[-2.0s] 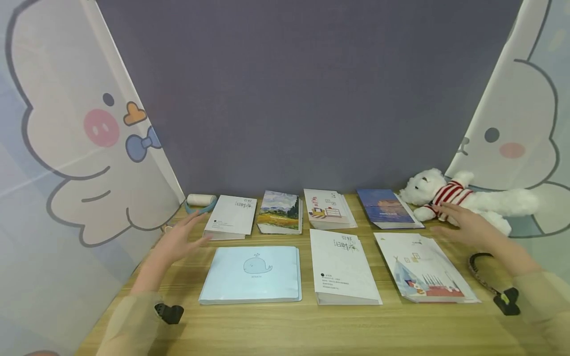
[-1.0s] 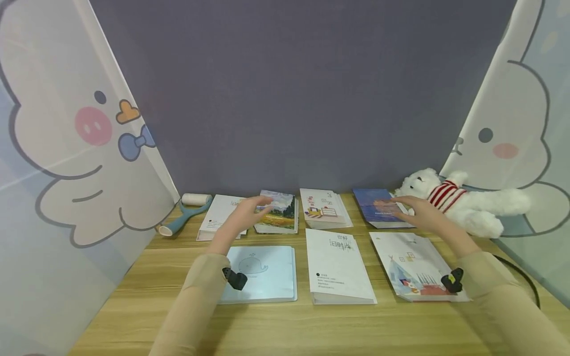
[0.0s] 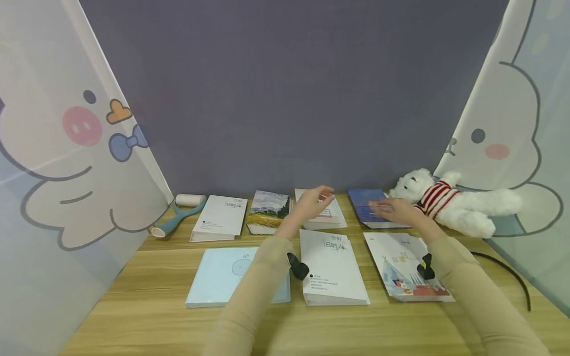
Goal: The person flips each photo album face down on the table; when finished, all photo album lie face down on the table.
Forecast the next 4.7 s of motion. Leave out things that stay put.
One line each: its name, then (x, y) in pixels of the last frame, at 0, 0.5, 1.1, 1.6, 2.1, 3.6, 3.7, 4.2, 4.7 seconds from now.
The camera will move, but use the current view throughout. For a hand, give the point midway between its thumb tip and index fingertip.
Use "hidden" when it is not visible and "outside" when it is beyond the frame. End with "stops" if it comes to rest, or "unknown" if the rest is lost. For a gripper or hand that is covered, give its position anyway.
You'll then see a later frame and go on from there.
blue photo album with sunset cover: (374, 208) (374, 208) (374, 208) (374, 208) (367, 208) (364, 198) (362, 197) (355, 196) (355, 193)
left hand: (335, 196) (360, 201) (363, 209) (364, 218) (362, 223) (360, 212) (359, 212) (356, 209) (351, 202)
right hand: (379, 210) (375, 213) (372, 219) (375, 223) (370, 224) (367, 204) (366, 202) (364, 203) (363, 195)

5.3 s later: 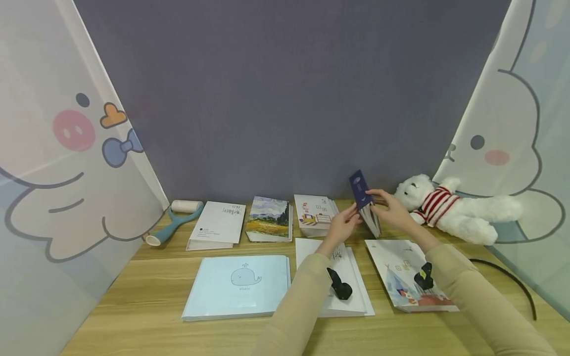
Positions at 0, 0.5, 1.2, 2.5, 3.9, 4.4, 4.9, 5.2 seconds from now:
blue photo album with sunset cover: (364, 200) (366, 199) (370, 203) (374, 210) (371, 215) stops
left hand: (361, 209) (364, 211) (371, 221) (366, 230) (363, 231) (366, 233) (366, 229) (364, 225)
right hand: (371, 200) (378, 197) (383, 200) (401, 207) (395, 226) (391, 223) (393, 222) (390, 215)

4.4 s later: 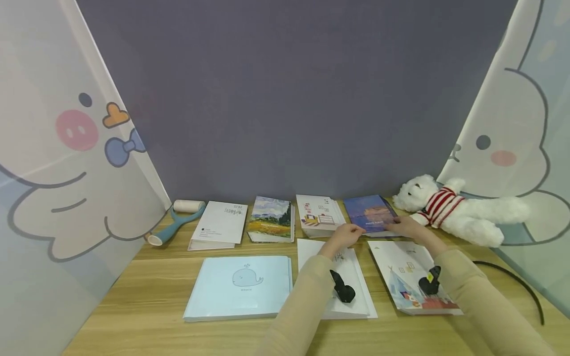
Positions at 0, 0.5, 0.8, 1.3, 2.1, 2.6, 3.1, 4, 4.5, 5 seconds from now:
left hand: (368, 234) (369, 230) (367, 226) (344, 213) (307, 211) (300, 219) (303, 223) (302, 224) (303, 218) (303, 213)
right hand: (394, 224) (396, 223) (394, 216) (373, 205) (334, 207) (325, 219) (321, 226) (321, 231) (321, 227) (320, 220)

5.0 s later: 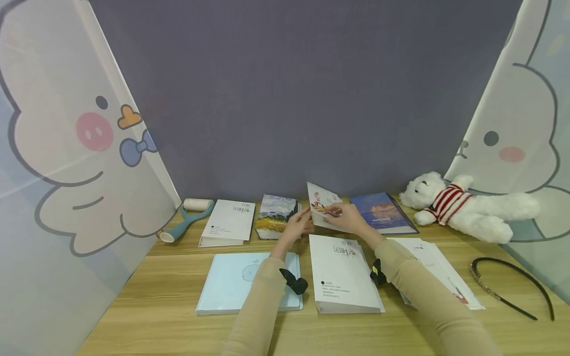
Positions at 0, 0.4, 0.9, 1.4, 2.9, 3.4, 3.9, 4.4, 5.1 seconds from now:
left hand: (310, 211) (310, 210) (310, 209) (309, 205) (311, 202) (320, 211) (321, 219) (317, 222) (314, 224)
right hand: (326, 217) (326, 214) (324, 211) (323, 210) (325, 201) (333, 200) (343, 198) (345, 205) (348, 214)

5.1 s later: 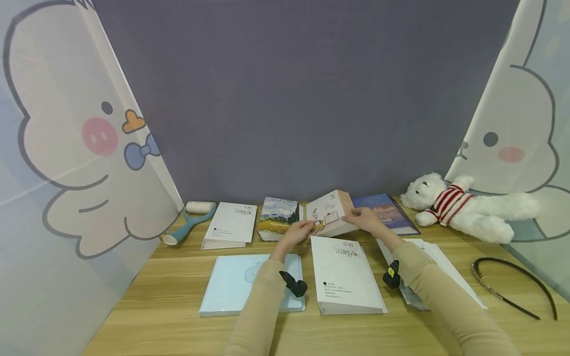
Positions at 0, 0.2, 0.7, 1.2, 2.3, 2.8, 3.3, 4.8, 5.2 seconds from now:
left hand: (316, 226) (315, 226) (316, 228) (317, 229) (301, 217) (280, 214) (263, 218) (258, 226) (261, 222)
right hand: (349, 215) (349, 216) (349, 218) (349, 224) (334, 213) (314, 210) (297, 214) (290, 233) unknown

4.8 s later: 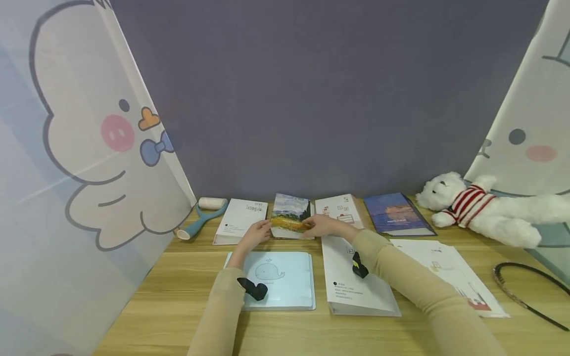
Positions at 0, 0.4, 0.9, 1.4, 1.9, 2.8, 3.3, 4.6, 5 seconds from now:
left hand: (269, 224) (271, 219) (271, 214) (270, 213) (269, 210) (272, 209) (279, 213) (280, 228) (277, 228)

